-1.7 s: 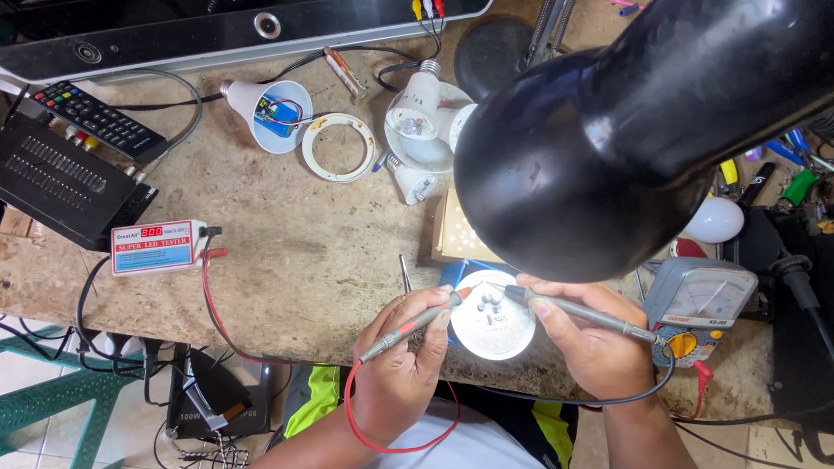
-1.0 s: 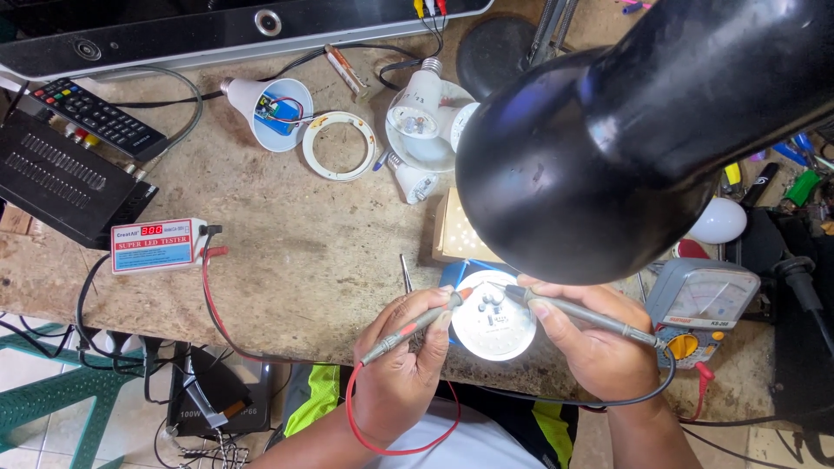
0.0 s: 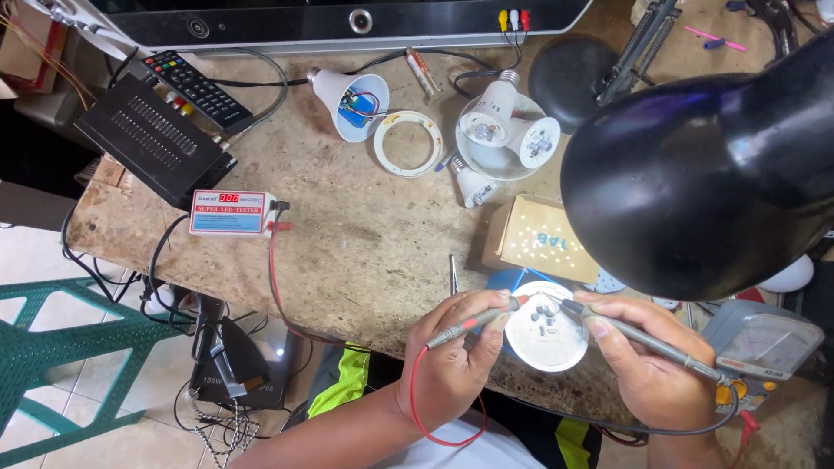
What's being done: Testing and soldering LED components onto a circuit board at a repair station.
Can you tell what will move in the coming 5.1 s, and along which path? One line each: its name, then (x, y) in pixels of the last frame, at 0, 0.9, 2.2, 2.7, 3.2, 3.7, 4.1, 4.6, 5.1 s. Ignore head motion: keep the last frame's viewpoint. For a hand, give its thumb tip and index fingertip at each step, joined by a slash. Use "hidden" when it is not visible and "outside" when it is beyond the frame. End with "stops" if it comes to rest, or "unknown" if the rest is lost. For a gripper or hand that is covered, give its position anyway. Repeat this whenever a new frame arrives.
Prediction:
red-lead test probe: (472, 322) (457, 314) (416, 320) (409, 295) (409, 295) (409, 295) (409, 295) hidden hidden
black-lead test probe: (642, 340) (639, 340) (692, 387) (592, 384) stops
black desk lamp: (693, 182) (693, 182) (693, 182) (693, 182) (760, 183) (654, 194) (688, 166) (731, 189) (739, 200)
left hand: (500, 318)/(504, 299) (492, 318)/(497, 298) (444, 310)/(448, 290) (389, 256)/(418, 232) outside outside/(760, 91) outside/(776, 17) outside/(771, 88) outside/(775, 102)
right hand: (596, 321)/(593, 312) (603, 322)/(600, 313) (667, 349)/(680, 335) (657, 374)/(670, 346) (692, 381)/(723, 348) (640, 358)/(665, 329) (757, 380)/(713, 271) (764, 263)/(665, 179) (769, 262)/(660, 170)

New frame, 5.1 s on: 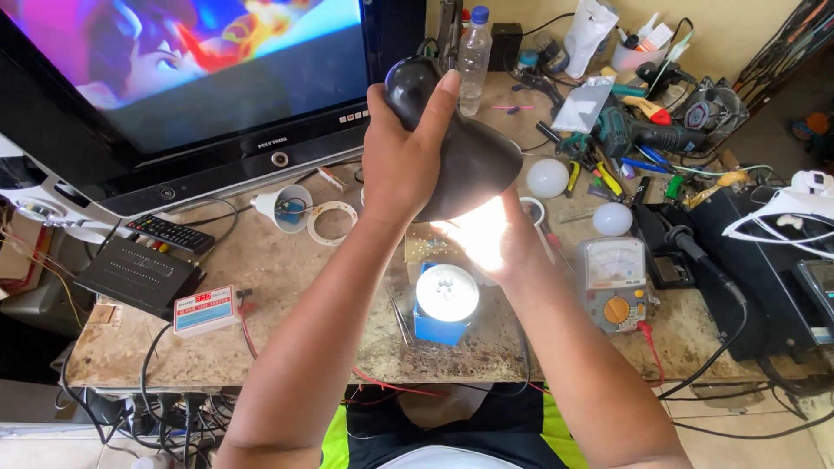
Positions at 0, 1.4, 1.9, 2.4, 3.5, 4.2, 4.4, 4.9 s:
black desk lamp: (463, 154) (473, 147) (465, 150) (457, 156) (453, 155) (430, 135) (427, 136) (372, 115)
white LED bulb with exposed board: (446, 293) (446, 293) (446, 293) (446, 293) (446, 293) (446, 291) (470, 287) (506, 171)
left hand: (449, 83)/(420, 107) (452, 85)/(415, 85) (454, 83)/(421, 96) (449, 83)/(419, 105) (438, 86)/(415, 80) (416, 75)/(412, 82) (404, 73)/(409, 81) (372, 70)/(402, 68)
right hand: (481, 172)/(440, 159) (455, 193)/(472, 144) (434, 203)/(479, 145) (491, 168)/(444, 164) (463, 342)/(507, 266) (434, 332)/(444, 251) (464, 334)/(465, 248) (496, 227)/(564, 146)

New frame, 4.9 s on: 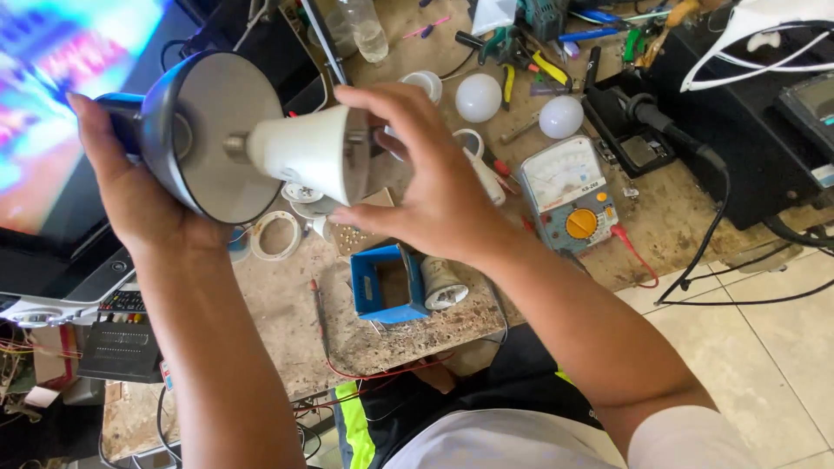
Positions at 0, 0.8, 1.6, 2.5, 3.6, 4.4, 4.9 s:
black desk lamp: (189, 134) (260, 138) (277, 152) (287, 156) (280, 158) (284, 155) (290, 156)
white LED bulb with exposed board: (313, 152) (327, 145) (356, 139) (367, 145) (356, 154) (353, 161) (353, 167)
left hand: (81, 109)/(165, 75) (119, 96)/(187, 98) (149, 122)/(203, 127) (166, 120)/(209, 125) (171, 125)/(213, 133) stops
right hand: (339, 217)/(350, 99) (338, 191)/(343, 85) (358, 186)/(354, 106) (359, 190)/(355, 101) (349, 196)/(352, 114) (336, 203)/(343, 107) (351, 183)/(356, 99)

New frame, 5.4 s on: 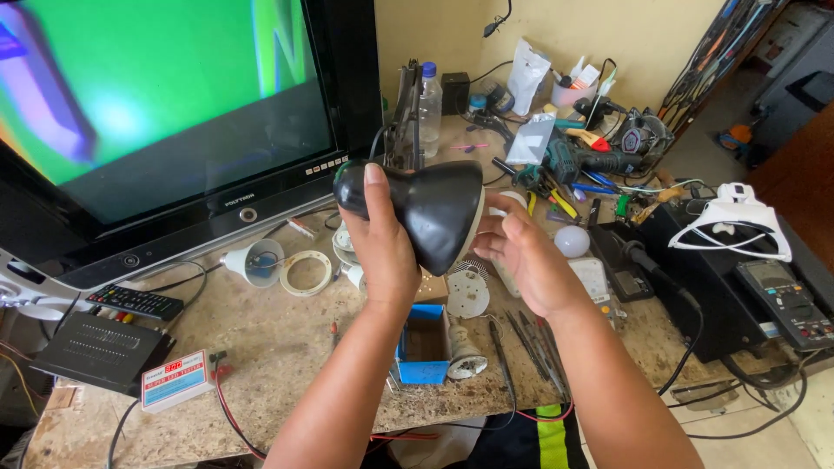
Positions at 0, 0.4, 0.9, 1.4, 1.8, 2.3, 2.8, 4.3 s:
black desk lamp: (437, 211) (430, 208) (428, 206) (428, 207) (428, 204) (430, 206) (430, 206) (417, 201)
white LED bulb with exposed board: (476, 224) (472, 214) (469, 219) (469, 218) (468, 221) (468, 223) (469, 227) (479, 313)
left hand: (368, 173)/(367, 180) (369, 166)/(367, 175) (365, 162)/(367, 174) (367, 158)/(371, 168) (363, 161)/(368, 171) (361, 166)/(365, 175) (364, 163)/(365, 176) (362, 174)/(367, 163)
right hand: (510, 220)/(476, 198) (459, 245)/(460, 194) (453, 252)/(461, 192) (457, 250)/(461, 191) (479, 226)/(455, 196) (473, 231)/(467, 188) (449, 267)/(473, 188) (489, 357)/(489, 271)

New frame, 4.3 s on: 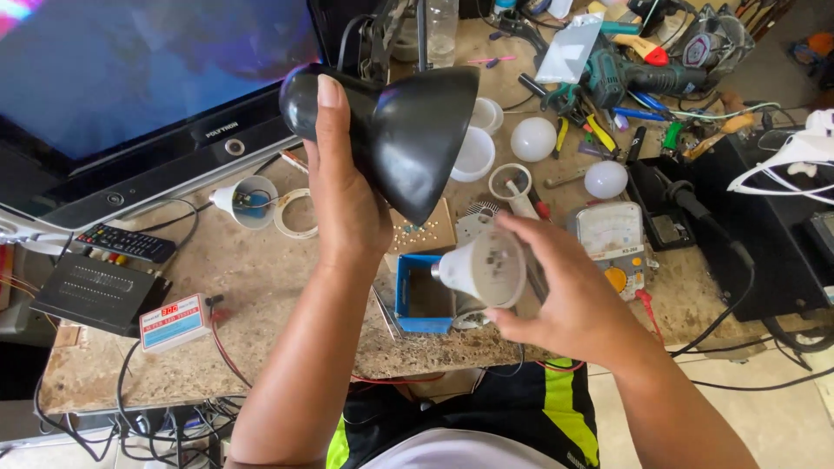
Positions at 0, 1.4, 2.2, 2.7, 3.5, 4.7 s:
black desk lamp: (407, 133) (390, 105) (386, 86) (372, 107) (393, 112) (410, 137)
white LED bulb with exposed board: (485, 268) (424, 285) stops
left hand: (324, 94)/(342, 78) (331, 51)/(328, 61) (419, 69)/(357, 39) (413, 109)/(342, 43) (374, 58)/(336, 53) (389, 61)/(370, 44)
right hand: (493, 319)/(499, 222) (417, 99)/(419, 83) (443, 106)/(438, 100) (503, 79)/(497, 81) (527, 90)/(529, 80) (468, 364)/(468, 308)

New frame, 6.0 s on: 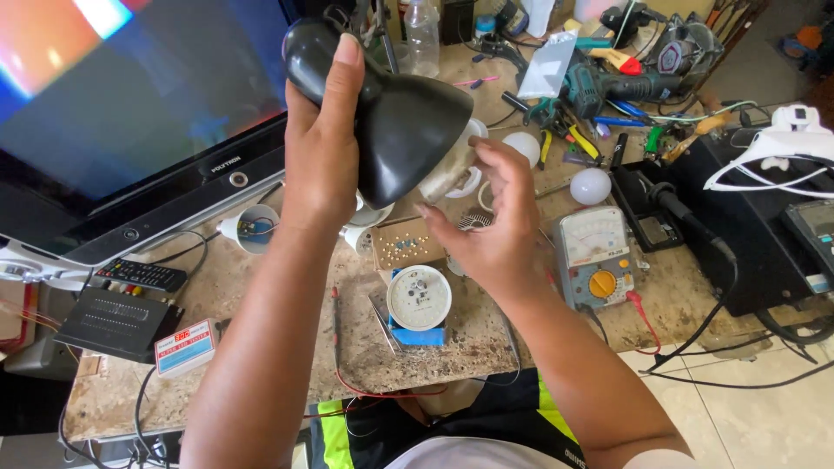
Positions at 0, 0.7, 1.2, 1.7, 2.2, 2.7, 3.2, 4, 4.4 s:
black desk lamp: (397, 128) (409, 141) (404, 144) (403, 142) (397, 135) (405, 138) (395, 143) (414, 151) (414, 156)
left hand: (347, 52)/(342, 50) (352, 75)/(349, 76) (349, 84)/(344, 82) (346, 77)/(348, 89) (345, 70)/(352, 83) (348, 72)/(354, 85) (331, 87)/(350, 93) (357, 97)/(351, 90) (362, 96)/(353, 86)
right hand: (424, 206)/(480, 151) (441, 174)/(444, 145) (425, 184)/(420, 154) (418, 184)/(439, 140) (419, 183)/(445, 145) (422, 175)/(448, 122) (416, 184)/(448, 117) (456, 164)/(415, 136) (460, 206)/(457, 159)

